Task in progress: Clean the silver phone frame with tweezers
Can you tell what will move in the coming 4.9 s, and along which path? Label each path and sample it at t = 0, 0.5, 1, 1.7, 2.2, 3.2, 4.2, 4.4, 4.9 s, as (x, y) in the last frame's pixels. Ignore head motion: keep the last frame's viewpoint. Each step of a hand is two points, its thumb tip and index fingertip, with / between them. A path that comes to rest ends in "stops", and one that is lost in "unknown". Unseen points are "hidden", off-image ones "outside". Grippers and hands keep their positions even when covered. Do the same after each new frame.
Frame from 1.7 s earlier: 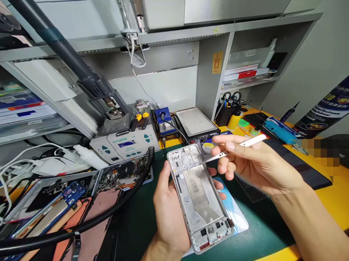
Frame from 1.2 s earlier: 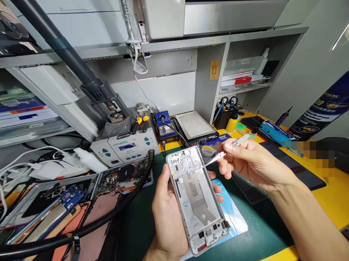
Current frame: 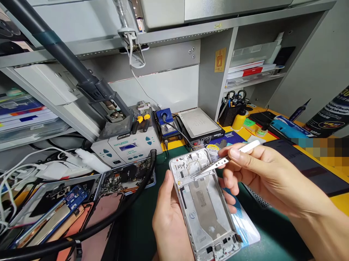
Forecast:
metal tweezers: (224, 161) (218, 168) (216, 167) (217, 167) (216, 167) (216, 167) (224, 168) (229, 170) (232, 172)
left hand: (173, 169)/(214, 170) (171, 169)/(216, 180) (170, 169)/(218, 179) (171, 170)/(216, 173) (169, 171)/(215, 175) (171, 170)/(217, 178) (172, 166)/(227, 178) (175, 165)/(228, 184) (176, 165)/(228, 163)
right hand: (227, 152)/(222, 164) (223, 164)/(220, 165) (224, 162)/(221, 164) (221, 164)/(219, 167) (222, 164)/(219, 168) (220, 163)/(219, 171) (231, 172)/(228, 164) (228, 174)/(229, 168) (229, 175)/(231, 173)

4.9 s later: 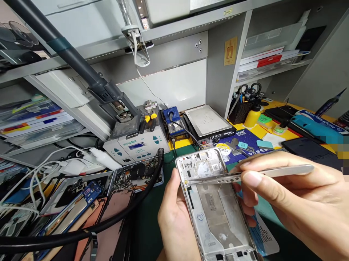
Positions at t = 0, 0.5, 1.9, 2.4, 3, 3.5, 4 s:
silver phone frame: (215, 210) (214, 210) (213, 210) (211, 210) (208, 238) (190, 157) (150, 197)
metal tweezers: (246, 176) (241, 174) (239, 174) (238, 168) (244, 156) (234, 156) (280, 186)
left hand: (183, 166)/(242, 166) (183, 168)/(223, 160) (182, 166)/(238, 172) (184, 161)/(240, 189) (205, 168)/(266, 236) (147, 169)/(174, 150) (121, 189)/(166, 162)
right hand: (243, 180)/(245, 177) (241, 181)/(239, 171) (237, 177)/(236, 174) (242, 171)/(238, 165) (225, 164)/(250, 177) (216, 153)/(217, 168) (283, 130)/(279, 179)

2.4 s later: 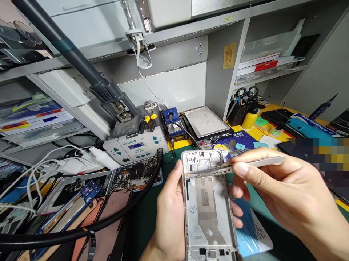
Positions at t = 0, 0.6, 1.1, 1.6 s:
silver phone frame: (208, 208) (205, 235) (189, 157) (151, 193)
metal tweezers: (234, 167) (241, 157) (231, 157) (273, 184)
left hand: (183, 161)/(237, 187) (203, 167)/(259, 231) (148, 167)/(174, 149) (124, 185)/(166, 161)
right hand: (239, 171)/(234, 165) (223, 163)/(246, 176) (214, 153)/(215, 168) (276, 132)/(272, 178)

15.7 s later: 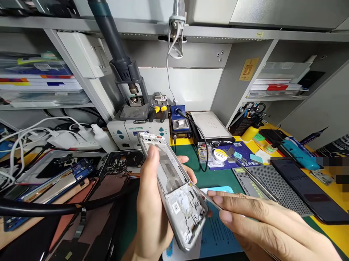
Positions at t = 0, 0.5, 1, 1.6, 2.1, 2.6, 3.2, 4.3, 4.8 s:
silver phone frame: (173, 187) (171, 184) (172, 185) (174, 183) (174, 181) (197, 205) (206, 216) (210, 225) (212, 232)
metal tweezers: hidden (252, 215) (248, 226) (251, 216) (268, 186) outside outside outside outside
left hand: (152, 145)/(186, 159) (153, 145)/(181, 159) (156, 146)/(182, 160) (158, 144)/(182, 160) (156, 145)/(189, 158) (201, 165)/(225, 200) (217, 181)/(229, 205) (223, 185)/(230, 222) (225, 186)/(233, 244)

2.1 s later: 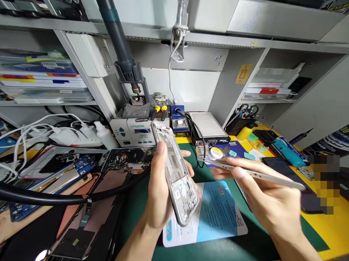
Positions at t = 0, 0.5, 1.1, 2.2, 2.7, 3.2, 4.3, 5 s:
silver phone frame: (175, 172) (195, 193) (203, 204) (206, 212) (208, 216) (208, 217) (208, 217) (209, 221)
metal tweezers: (255, 175) (294, 252) outside outside outside outside outside outside
left hand: (160, 139)/(189, 152) (199, 158)/(220, 189) (213, 173)/(224, 195) (219, 176)/(224, 209) (220, 177)/(225, 226) (220, 177)/(227, 222) (218, 176)/(222, 215) (219, 176)/(225, 231)
right hand: (231, 170)/(228, 161) (261, 239)/(260, 228) outside (246, 260)/outside (247, 259)/outside (245, 258)/outside outside outside

